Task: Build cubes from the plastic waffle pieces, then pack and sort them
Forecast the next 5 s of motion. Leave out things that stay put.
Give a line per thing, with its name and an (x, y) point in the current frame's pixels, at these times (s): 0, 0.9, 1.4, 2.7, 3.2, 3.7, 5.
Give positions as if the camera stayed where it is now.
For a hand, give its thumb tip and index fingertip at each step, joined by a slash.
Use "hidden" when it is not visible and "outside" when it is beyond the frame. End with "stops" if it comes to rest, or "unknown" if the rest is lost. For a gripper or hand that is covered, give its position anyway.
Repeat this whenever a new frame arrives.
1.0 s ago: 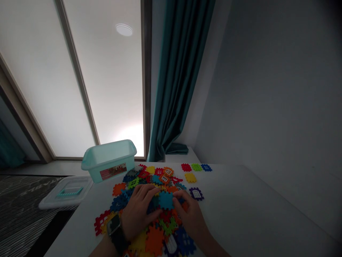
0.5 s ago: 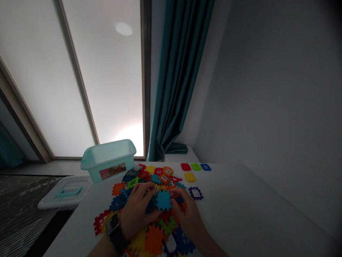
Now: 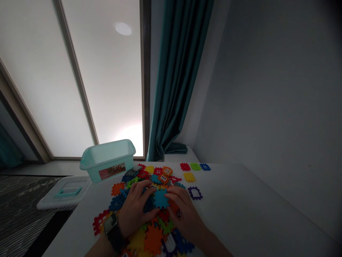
left hand: (154, 207)/(156, 192) (152, 203)/(156, 193) (149, 196)/(154, 191) (152, 207)/(155, 191) (152, 206)/(156, 191) (154, 208)/(156, 191) (156, 208)/(156, 200)
right hand: (171, 207)/(164, 198) (169, 207)/(166, 197) (170, 207)/(164, 202) (170, 205)/(165, 202) (170, 205)/(165, 202) (171, 204)/(167, 200) (172, 206)/(167, 207)

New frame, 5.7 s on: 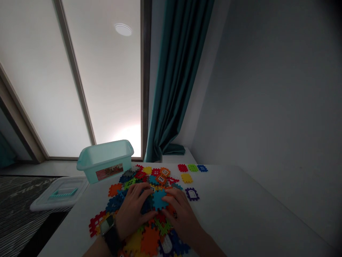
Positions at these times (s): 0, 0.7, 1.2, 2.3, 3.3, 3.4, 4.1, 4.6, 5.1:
light blue square waffle piece: (159, 200) (186, 192) (208, 189) (201, 178) stops
left hand: (154, 210)/(154, 195) (161, 207)/(168, 200) (185, 211)/(187, 206) (179, 205)/(185, 199) (170, 194)/(173, 189) (167, 191)/(169, 186) (163, 192)/(166, 187) (162, 193)/(166, 187) (167, 197)/(169, 182)
right hand: (166, 208)/(162, 202) (189, 200)/(186, 193) (208, 196)/(204, 191) (205, 188)/(199, 182) (202, 184)/(197, 180) (197, 186)/(191, 183) (172, 201)/(171, 197) (176, 199)/(174, 200) (181, 193)/(177, 193)

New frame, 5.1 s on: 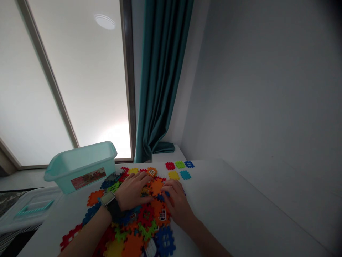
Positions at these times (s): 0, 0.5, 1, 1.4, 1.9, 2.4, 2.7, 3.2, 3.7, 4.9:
left hand: (151, 199)/(154, 183) (151, 191)/(155, 177) (153, 193)/(158, 178) (155, 190)/(158, 185) (156, 197)/(158, 183) (156, 194)/(157, 181) (155, 194)/(156, 181) (155, 195)/(157, 182) (154, 191)/(155, 187) (150, 184)/(152, 185)
right hand: (165, 193)/(161, 194) (168, 192)/(163, 188) (169, 192)/(164, 190) (170, 189)/(168, 189) (168, 185)/(168, 189) (169, 192)/(165, 185) (169, 194)/(163, 185) (169, 195)/(162, 186) (167, 198)/(164, 192) (166, 195)/(162, 192)

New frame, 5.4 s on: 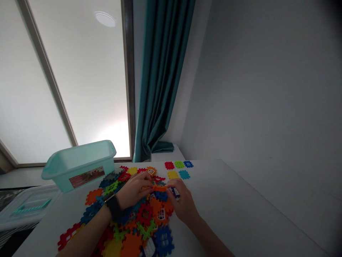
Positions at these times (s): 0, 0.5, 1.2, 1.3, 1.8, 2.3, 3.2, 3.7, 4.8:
orange square waffle piece: (160, 188) (161, 192) (162, 193) (162, 193) (157, 187) (159, 188) (200, 192) (201, 197) (196, 174)
left hand: (152, 190)/(154, 191) (154, 190)/(155, 191) (157, 190)/(155, 197) (157, 193)/(155, 198) (152, 197)/(152, 185) (153, 199)/(155, 184) (156, 203)/(161, 196) stops
right hand: (168, 189)/(166, 190) (167, 186)/(165, 190) (169, 193)/(165, 194) (169, 194)/(164, 194) (166, 195)/(161, 192) (164, 196)/(160, 190) (203, 199)/(199, 190) (205, 202)/(200, 197) (195, 189)/(194, 177)

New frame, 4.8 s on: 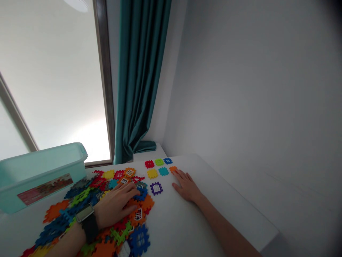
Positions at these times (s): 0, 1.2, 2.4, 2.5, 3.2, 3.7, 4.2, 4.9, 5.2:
dark blue waffle piece with cutout: (141, 194) (141, 194) (140, 194) (140, 193) (136, 190) (136, 187) (136, 186) (136, 190) (136, 187)
left hand: (135, 205)/(140, 197) (135, 205)/(140, 198) (126, 200)/(129, 193) (125, 200)/(129, 193) (129, 204)/(136, 180) (132, 195)/(132, 181) stops
right hand: (173, 184)/(173, 172) (173, 182)/(172, 171) (143, 202)/(141, 192) (144, 201)/(141, 192) (139, 199)/(139, 186) (142, 194)/(141, 180) (145, 191)/(142, 178) (142, 195)/(138, 183) (141, 195)/(139, 180)

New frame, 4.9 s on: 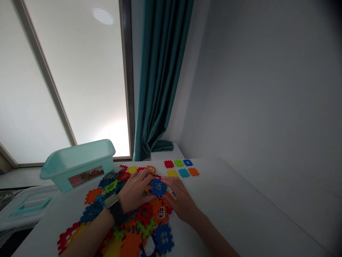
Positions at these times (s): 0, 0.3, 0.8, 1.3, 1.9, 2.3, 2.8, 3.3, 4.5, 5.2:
left hand: (155, 196)/(156, 182) (155, 194)/(155, 180) (149, 193)/(156, 183) (150, 190)/(156, 182) (151, 195)/(156, 182) (150, 194)/(158, 181) (152, 190)/(155, 184) (150, 184)/(154, 181) (155, 192)/(157, 179) (156, 188)/(153, 195)
right hand: (165, 194)/(160, 182) (163, 194)/(161, 179) (163, 195)/(159, 188) (162, 196)/(159, 185) (163, 197)/(159, 188) (161, 200)/(157, 189) (161, 196)/(161, 182) (166, 192)/(161, 184) (170, 189)/(165, 186) (169, 185)/(169, 189)

